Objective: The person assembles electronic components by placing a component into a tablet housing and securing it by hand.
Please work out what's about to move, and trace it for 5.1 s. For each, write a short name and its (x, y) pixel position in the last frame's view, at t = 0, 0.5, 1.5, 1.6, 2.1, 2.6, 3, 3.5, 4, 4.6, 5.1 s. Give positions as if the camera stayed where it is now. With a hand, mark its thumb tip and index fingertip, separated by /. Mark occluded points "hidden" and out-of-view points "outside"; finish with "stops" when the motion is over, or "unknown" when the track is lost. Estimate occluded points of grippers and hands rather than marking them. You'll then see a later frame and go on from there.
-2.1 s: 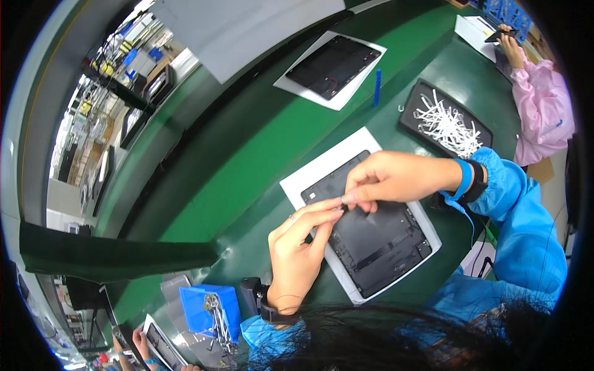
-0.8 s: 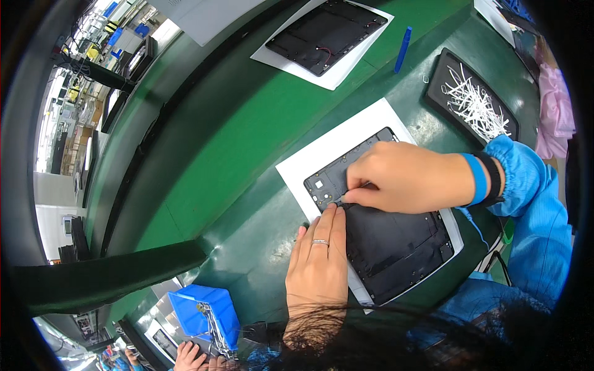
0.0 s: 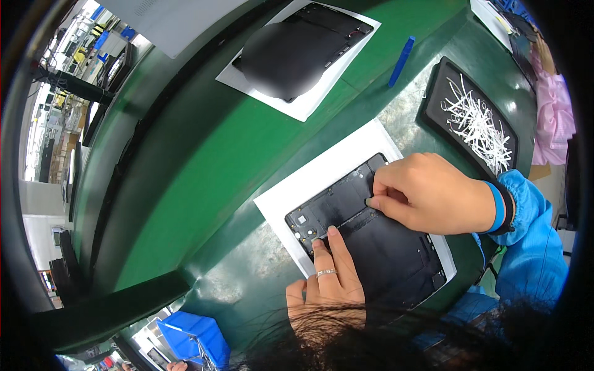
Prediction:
black tablet housing: (371, 237) (371, 237) (371, 237) (371, 237) (371, 237) (371, 237) (371, 237) (371, 237) (371, 237) (371, 237) (371, 252)
black tablet housing: (303, 51) (303, 51) (303, 51) (303, 51) (303, 51) (303, 51) (267, 74) (249, 88) (114, 112) (92, 122) (67, 144)
white foam sheet: (299, 110) (299, 110) (299, 110) (299, 110) (299, 110) (299, 110) (259, 130) (239, 146) (174, 217) (172, 188) (154, 208)
thin flex cable: (351, 220) (352, 217) (356, 214) (358, 214) (358, 219) (343, 231) stops
left hand: (328, 262)/(328, 223) (329, 261)/(333, 225) (335, 260)/(340, 219) (336, 259)/(340, 220) (334, 255)/(334, 217) (298, 207)/(286, 200) (232, 138)/(222, 147) (209, 140)/(197, 142) (137, 212)/(123, 204) (114, 232)/(108, 208) (99, 250)/(101, 224)
right hand: (380, 205)/(391, 202) (382, 206)/(389, 200) (380, 201)/(390, 196) (379, 201)/(390, 195) (374, 198)/(393, 172) (420, 233)/(443, 211) (413, 247)/(422, 236) (408, 252)/(417, 233) (396, 241)/(412, 212) (404, 213)/(417, 205) (401, 211)/(411, 201)

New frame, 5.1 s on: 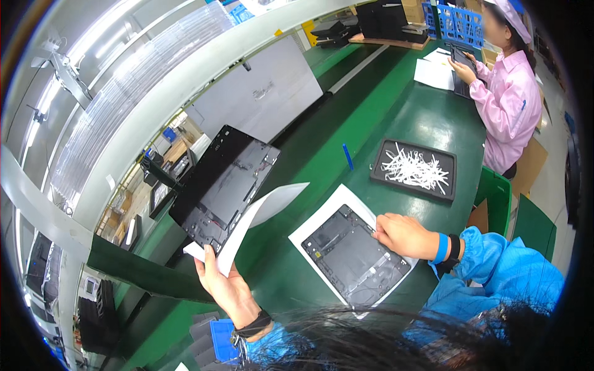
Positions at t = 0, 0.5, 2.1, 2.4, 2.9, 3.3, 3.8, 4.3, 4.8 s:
black tablet housing: (355, 257) (341, 246) (250, 223) stops
white foam sheet: (319, 215) (325, 196) (275, 190) stops
black tablet housing: (225, 188) (244, 202) (347, 273) (348, 274) (351, 270) (352, 260) (332, 265) (352, 274) (356, 265)
white foam sheet: (254, 211) (265, 249) (341, 219) (340, 217) (344, 218) (364, 223) (374, 229) (324, 221) (313, 235)
blue pen-like tool: (348, 156) (348, 156) (348, 156) (348, 156) (348, 156) (348, 156) (348, 156) (348, 156) (333, 170)
left hand: (202, 248)/(202, 240) (192, 260)/(196, 249) (304, 247)/(306, 251) (306, 247)/(306, 249) (314, 234)/(310, 228) (315, 234)/(315, 225) (288, 293)/(277, 283) (396, 313)/(382, 306) (351, 290)/(326, 271)
right hand: (375, 236)/(382, 230) (341, 215)/(344, 210) (378, 250)/(376, 236) (391, 300)/(374, 265) (403, 296)/(377, 271) (413, 267)/(398, 261) (411, 255)/(408, 248) (369, 236)/(363, 223) (324, 186)/(330, 188)

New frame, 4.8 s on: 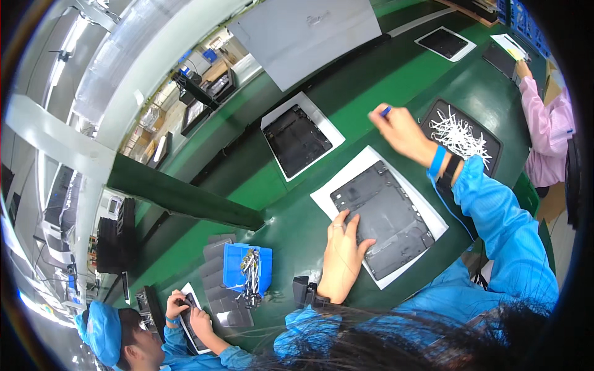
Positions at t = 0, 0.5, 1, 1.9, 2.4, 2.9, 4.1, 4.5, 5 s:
blue pen-like tool: (385, 112) (364, 176) (404, 281) (443, 234) (425, 207) (408, 174) (389, 108) (395, 104) (395, 104)
left hand: (371, 240)/(353, 213) (373, 245)/(355, 214) (373, 257)/(353, 217) (419, 267)/(410, 226) (419, 268)/(410, 226) (424, 263)/(413, 226) (424, 262)/(412, 222) (274, 242)/(267, 243) (237, 238)/(238, 236)
right hand: (372, 125)/(376, 130) (354, 204)/(356, 203) (396, 293)/(389, 283) (428, 249)/(431, 242) (416, 224)/(415, 218) (408, 192)/(409, 187) (387, 119)/(394, 122) (419, 115)/(423, 96) (398, 184)/(392, 180)

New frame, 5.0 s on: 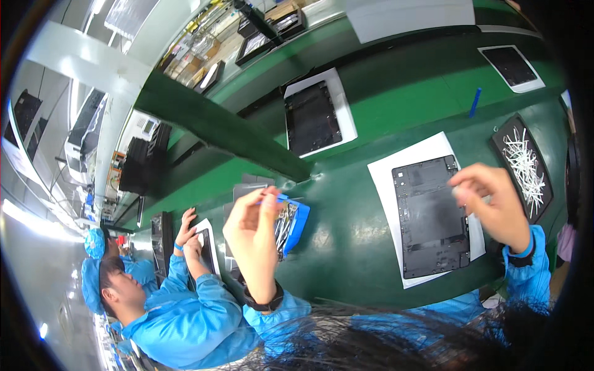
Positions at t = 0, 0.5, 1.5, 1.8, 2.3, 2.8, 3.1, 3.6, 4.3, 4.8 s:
thin flex cable: (276, 198) (437, 176) (435, 163) (429, 187) (442, 185) (456, 195) (458, 198) (450, 185) (435, 204) (397, 197)
small backing film: hidden (441, 145) (438, 161) (473, 175) (528, 162) hidden hidden hidden hidden hidden
white backing strip: hidden (435, 195) (421, 203) (417, 205) (447, 204) (459, 198) (467, 194) (479, 188) hidden hidden
left hand: (271, 199)/(273, 196) (399, 182)/(405, 166) (432, 171)/(434, 150) (436, 169)/(442, 170) (440, 176)/(437, 167) (450, 202)/(451, 188) (454, 202)/(454, 192) (446, 189)/(445, 180) (424, 202)/(431, 195) (388, 239)/(381, 203)
right hand: (459, 193)/(453, 185) (436, 173)/(420, 187) (448, 169)/(447, 164) (482, 181)/(479, 177) (529, 167)/(533, 167) (464, 207)/(460, 200) (465, 211)/(465, 209) (489, 202)/(488, 196) (447, 200)/(437, 207) (404, 193)/(408, 197)

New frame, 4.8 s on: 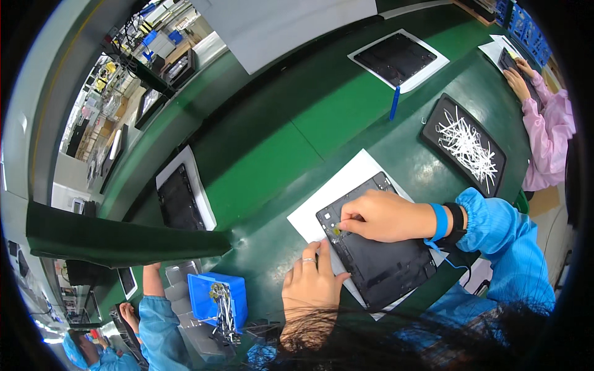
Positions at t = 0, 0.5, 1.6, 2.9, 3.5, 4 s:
thin flex cable: (338, 230) (339, 230) (363, 220) (365, 223) (365, 223) (366, 229)
left hand: (343, 274)/(322, 244) (355, 275)/(333, 243) (380, 267)/(350, 229) unknown
right hand: (344, 225)/(351, 225) (344, 228)/(354, 223) (378, 209)/(390, 209) (383, 215)/(393, 211) stops

